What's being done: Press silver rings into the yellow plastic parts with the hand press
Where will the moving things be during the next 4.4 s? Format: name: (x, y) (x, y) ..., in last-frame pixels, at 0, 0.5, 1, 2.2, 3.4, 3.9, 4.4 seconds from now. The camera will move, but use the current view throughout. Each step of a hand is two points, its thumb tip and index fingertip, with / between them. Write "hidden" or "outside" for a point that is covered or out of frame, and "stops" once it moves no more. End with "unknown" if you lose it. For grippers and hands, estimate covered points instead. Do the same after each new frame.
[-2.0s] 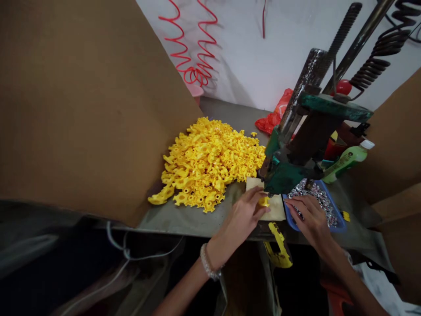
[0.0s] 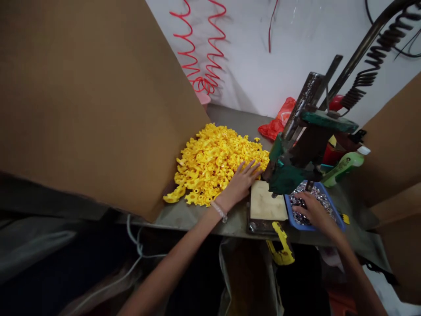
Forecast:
yellow plastic part: hidden hidden hidden (243, 201) (272, 211) (270, 202) (268, 199)
left hand: (246, 182)/(262, 172) (242, 198)/(251, 191) (246, 200)/(245, 185) (244, 204)/(248, 195) (275, 216)/(275, 200) (273, 207)/(270, 195) (273, 206)/(270, 194)
right hand: (295, 201)/(295, 195) (297, 199)/(293, 196) (304, 196)/(298, 190) (304, 197)/(297, 194) (272, 204)/(274, 206) unknown

